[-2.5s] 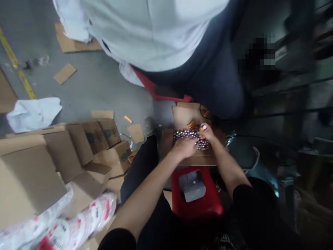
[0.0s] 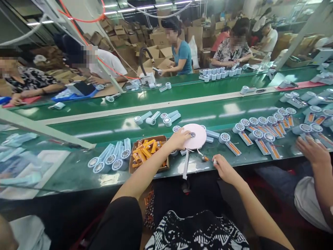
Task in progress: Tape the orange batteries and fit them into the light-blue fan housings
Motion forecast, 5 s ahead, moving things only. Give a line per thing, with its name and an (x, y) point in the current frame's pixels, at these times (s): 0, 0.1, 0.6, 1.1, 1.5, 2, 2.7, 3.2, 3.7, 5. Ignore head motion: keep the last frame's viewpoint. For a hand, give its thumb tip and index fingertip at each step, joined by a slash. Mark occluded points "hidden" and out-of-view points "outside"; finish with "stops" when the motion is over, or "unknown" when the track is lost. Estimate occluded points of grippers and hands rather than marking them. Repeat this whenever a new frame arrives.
white tape roll: (193, 136) (192, 135) (186, 131) (183, 131) (183, 131) (183, 131) (184, 133) stops
orange battery: (206, 159) (213, 162) (215, 157) (200, 164) (205, 159) (196, 163) (227, 162) (209, 118) (193, 114) (199, 120)
light-blue fan housing: (172, 118) (172, 118) (172, 118) (172, 118) (172, 118) (172, 118) (172, 118) (186, 114) (191, 119) (197, 120)
left hand: (183, 148)/(192, 137) (184, 147)/(192, 137) (184, 149)/(188, 132) (192, 155)/(192, 158) (180, 158)/(179, 163) (190, 155)/(190, 159) (175, 139)/(178, 143) (188, 120)/(186, 119) (187, 121)/(187, 122) (198, 118)/(196, 117)
right hand: (216, 163)/(213, 163) (221, 164)/(218, 163) (222, 147)/(222, 150) (203, 152)/(203, 152) (203, 154)/(207, 150) (195, 157)/(201, 152) (225, 153)/(227, 149) (209, 112)/(212, 107) (192, 112)/(192, 116) (198, 119)/(199, 118)

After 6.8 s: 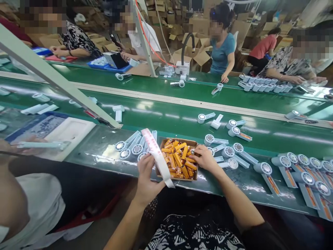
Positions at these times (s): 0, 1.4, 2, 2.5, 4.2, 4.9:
white tape roll: hidden (170, 151) (208, 154) (224, 154) (206, 152) (152, 144)
orange battery: (194, 152) (201, 148) (284, 150) (272, 129) hidden hidden
light-blue fan housing: (235, 124) (235, 124) (235, 124) (253, 131) hidden (268, 130)
right hand: (189, 156)/(193, 158) (198, 154)/(200, 150) (288, 147)/(303, 142) (282, 126)/(284, 122) unknown

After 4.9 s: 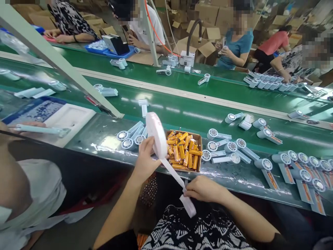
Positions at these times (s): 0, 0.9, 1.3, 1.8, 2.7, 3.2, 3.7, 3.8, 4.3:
white tape roll: (157, 135) (181, 151) (185, 148) (194, 158) (189, 153) (185, 150) stops
orange battery: hidden (223, 155) (226, 158) outside outside outside (307, 196) (309, 200) (287, 195)
light-blue fan housing: (234, 117) (234, 117) (234, 117) (234, 117) (248, 120) (263, 131) (251, 189) (246, 187) (246, 167)
light-blue fan housing: (246, 122) (246, 122) (246, 122) (246, 122) (264, 126) (274, 137) (259, 197) (257, 198) (248, 181)
left hand: (165, 154)/(159, 137) (175, 166)/(185, 154) (180, 163)/(191, 150) (199, 173)/(197, 156) (256, 132)/(261, 128) (258, 147)/(263, 140) (237, 193)/(246, 196) (238, 194)/(244, 196) (238, 180)/(237, 181)
right hand: (184, 189)/(184, 187) (206, 160)/(209, 148) (210, 162)/(210, 152) (297, 142)/(300, 142) (316, 189)/(326, 189) (326, 199)/outside (278, 196)/(283, 191) (281, 198)/(286, 193) (261, 191)/(262, 185)

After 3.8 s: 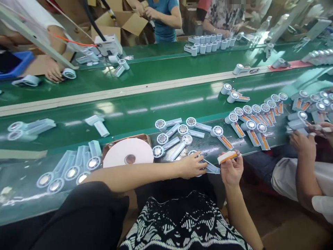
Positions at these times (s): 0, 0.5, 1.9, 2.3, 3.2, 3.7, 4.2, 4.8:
white tape roll: (129, 156) (129, 156) (129, 156) (132, 156) (99, 172) (110, 170) (130, 160) (145, 163)
orange battery: (228, 158) (217, 159) hidden hidden (184, 108) stops
orange battery: hidden hidden hidden hidden (138, 162) (125, 159) (139, 155) (157, 145)
light-blue fan housing: (202, 160) (199, 141) stops
light-blue fan housing: (208, 167) (200, 155) (186, 117) (182, 114) (175, 106) stops
left hand: (197, 170)/(203, 169) (196, 156)/(198, 157) unknown
right hand: (225, 158)/(231, 150) (214, 158)/(216, 151) (195, 119)/(199, 123) unknown

